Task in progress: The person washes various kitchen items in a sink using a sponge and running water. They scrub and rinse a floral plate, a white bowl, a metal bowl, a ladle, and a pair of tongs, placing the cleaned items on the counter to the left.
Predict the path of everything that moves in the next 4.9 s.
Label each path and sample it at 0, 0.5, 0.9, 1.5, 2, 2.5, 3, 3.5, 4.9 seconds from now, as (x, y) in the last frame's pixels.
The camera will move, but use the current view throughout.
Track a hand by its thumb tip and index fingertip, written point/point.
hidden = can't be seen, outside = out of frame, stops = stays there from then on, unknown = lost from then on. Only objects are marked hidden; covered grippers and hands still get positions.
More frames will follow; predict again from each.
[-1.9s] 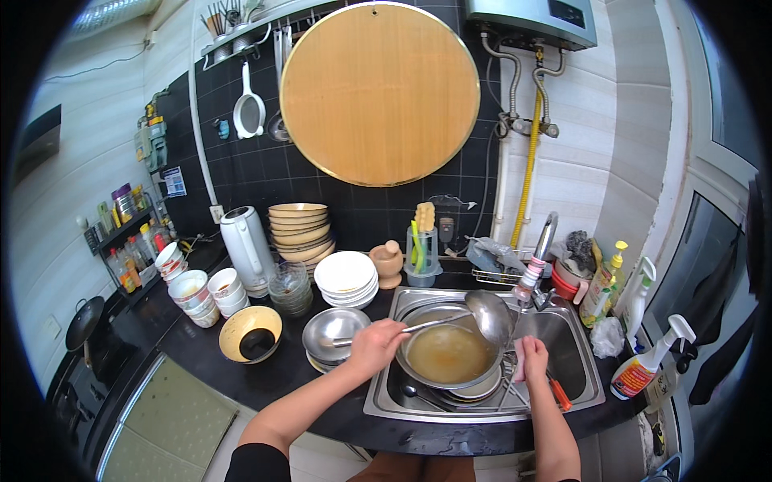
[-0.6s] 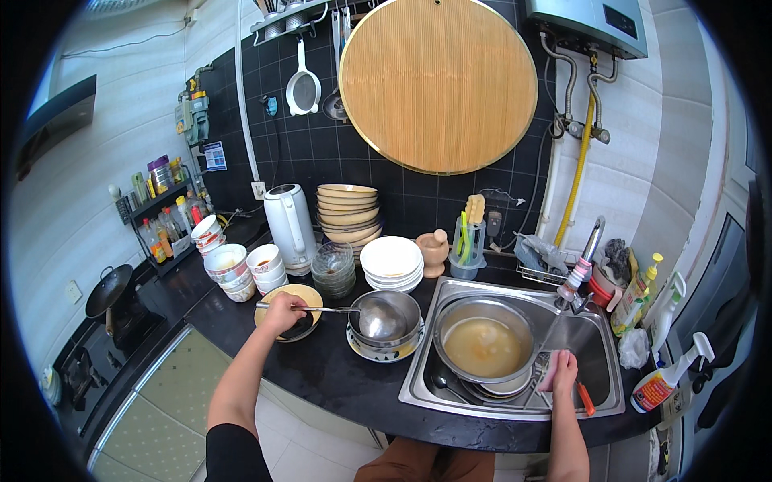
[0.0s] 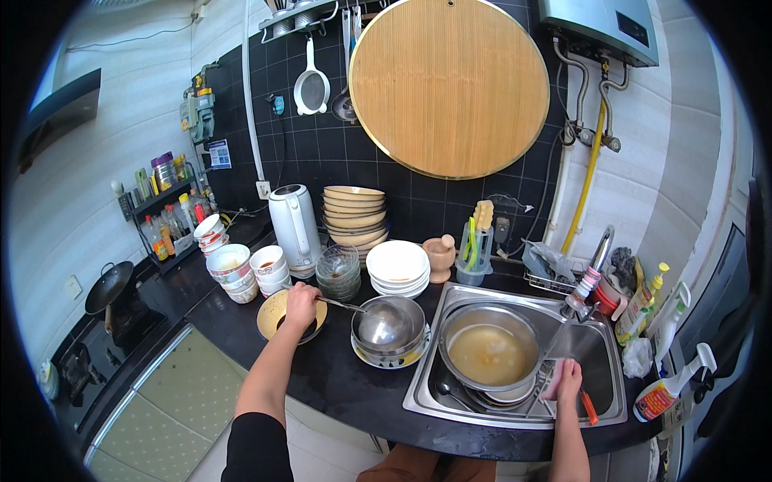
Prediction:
pink sponge: (554, 380) (554, 380) (552, 380) (574, 372) (582, 383) (587, 379) (578, 368) (585, 348) (643, 304)
left hand: (316, 298)/(319, 297) (315, 299)/(322, 292) (309, 292)/(317, 275) (469, 341)/(484, 336) (481, 377)/(497, 373) (465, 391)/(481, 387) (516, 401)/(530, 394) (583, 359)/(583, 355) (646, 312)/(643, 308)
right hand: (567, 360)/(565, 360) (570, 360)/(565, 362) (567, 361)/(565, 362) (577, 360)/(589, 354) (582, 374)/(589, 367) (599, 358)/(599, 361) (592, 349)/(588, 347) (596, 342)/(603, 331) (661, 271)/(660, 269)

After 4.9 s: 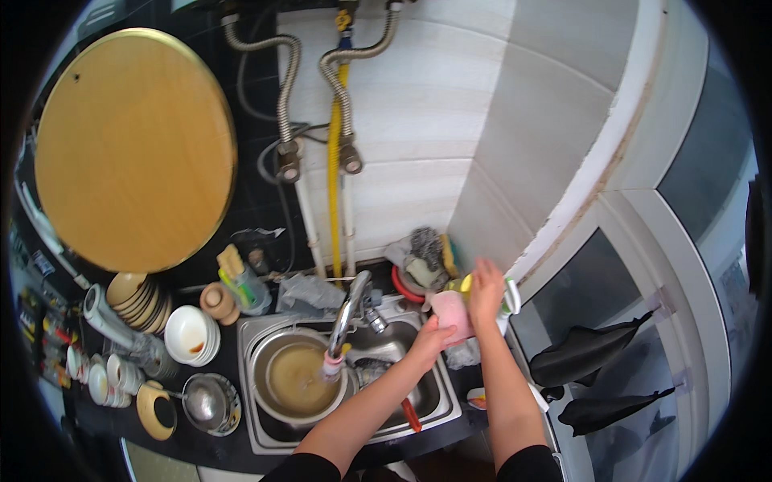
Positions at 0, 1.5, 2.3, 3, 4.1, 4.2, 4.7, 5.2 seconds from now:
perforated skimmer with orange handle: (384, 378) (384, 378) (363, 389) (327, 440) (276, 421) (277, 421) (263, 393) (249, 416)
pink sponge: (450, 316) (395, 419) (400, 408) (342, 380) (319, 359) (317, 357) (250, 404) (242, 388)
left hand: (452, 330)/(451, 316) (390, 420)/(398, 426) (339, 427)/(347, 434) (301, 452)/(301, 457) (246, 458)/(247, 452) (248, 455)/(250, 448) (278, 422)/(272, 422) (275, 421)/(269, 427)
right hand: (473, 275)/(473, 268) (389, 404)/(388, 400) (397, 396)/(408, 384) (350, 385)/(351, 376) (316, 360)/(316, 354) (312, 361)/(312, 354) (258, 416)/(255, 400) (253, 402)/(247, 386)

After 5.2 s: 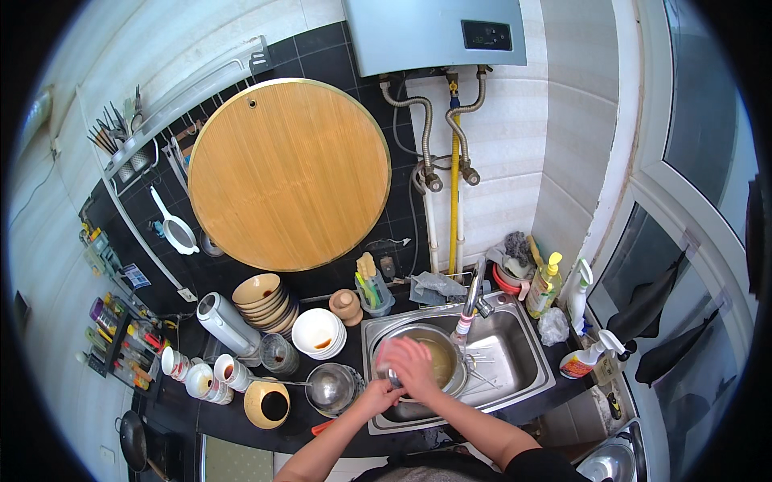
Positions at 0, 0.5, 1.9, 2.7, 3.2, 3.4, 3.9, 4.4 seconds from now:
perforated skimmer with orange handle: (391, 377) (393, 367) (382, 349) (402, 360) (400, 358) (411, 359) (407, 348) (397, 375)
pink sponge: (386, 354) (404, 329) (403, 344) (419, 321) (410, 314) (430, 348) (454, 342) (418, 348)
left hand: (405, 390)/(397, 398) (402, 384)/(397, 392) (367, 346)/(386, 365) (394, 368)/(396, 391) (408, 382)/(406, 384) (398, 381)/(398, 378) (377, 380)/(371, 365) (377, 359)/(389, 367)
right hand: (395, 365)/(390, 352) (408, 341)/(400, 329) (405, 361)/(401, 345) (424, 327)/(414, 316) (414, 322)/(404, 313) (443, 319)/(415, 330) (449, 350)/(444, 348) (418, 365)/(414, 345)

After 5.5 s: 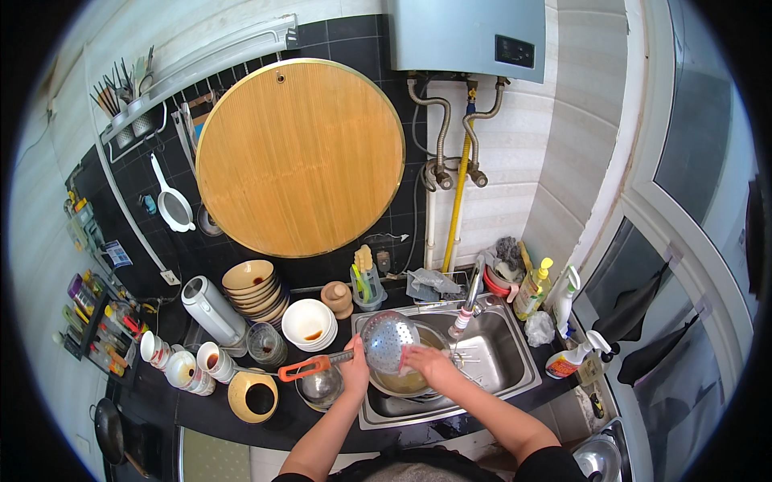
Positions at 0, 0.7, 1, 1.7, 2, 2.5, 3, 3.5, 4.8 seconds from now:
perforated skimmer with orange handle: (380, 346) (370, 351) (318, 371) (299, 333) stops
pink sponge: (409, 359) (401, 363) (436, 362) (445, 367) (461, 371) (493, 375) (489, 381) (486, 374) (429, 389)
left hand: (359, 342)/(364, 338) (349, 347)/(351, 341) (305, 364)/(305, 364) (287, 343)/(288, 340) (295, 344)/(294, 343) (340, 365)/(342, 365) (390, 391)/(380, 389) (392, 375)/(392, 370) (384, 384)/(383, 376)
right hand: (417, 368)/(404, 359) (418, 369)/(401, 362) (438, 366)/(430, 356) (446, 370)/(440, 362) (461, 370)/(457, 362) (498, 368)/(496, 365) (493, 375)/(489, 373) (490, 369)/(487, 367) (432, 394)/(428, 385)

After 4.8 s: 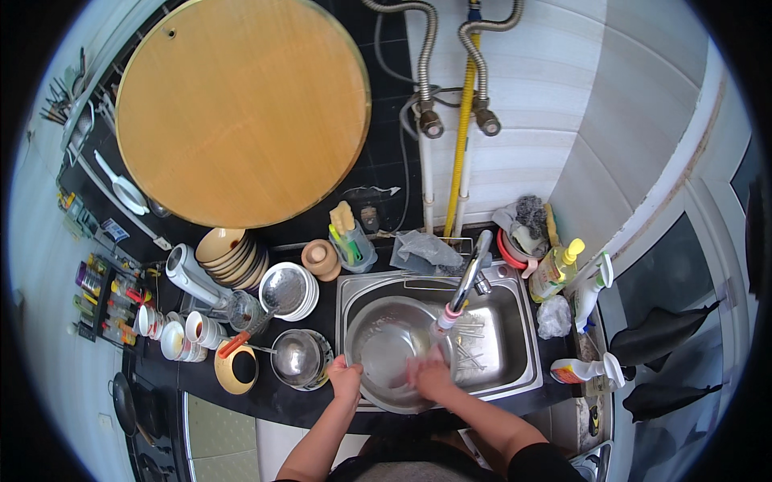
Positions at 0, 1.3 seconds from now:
pink sponge: (417, 369) (387, 372)
large steel basin: (398, 353) (378, 347)
left hand: (360, 368)/(359, 359) (344, 366)/(334, 371)
right hand: (419, 375)/(416, 364) (388, 378)/(389, 370)

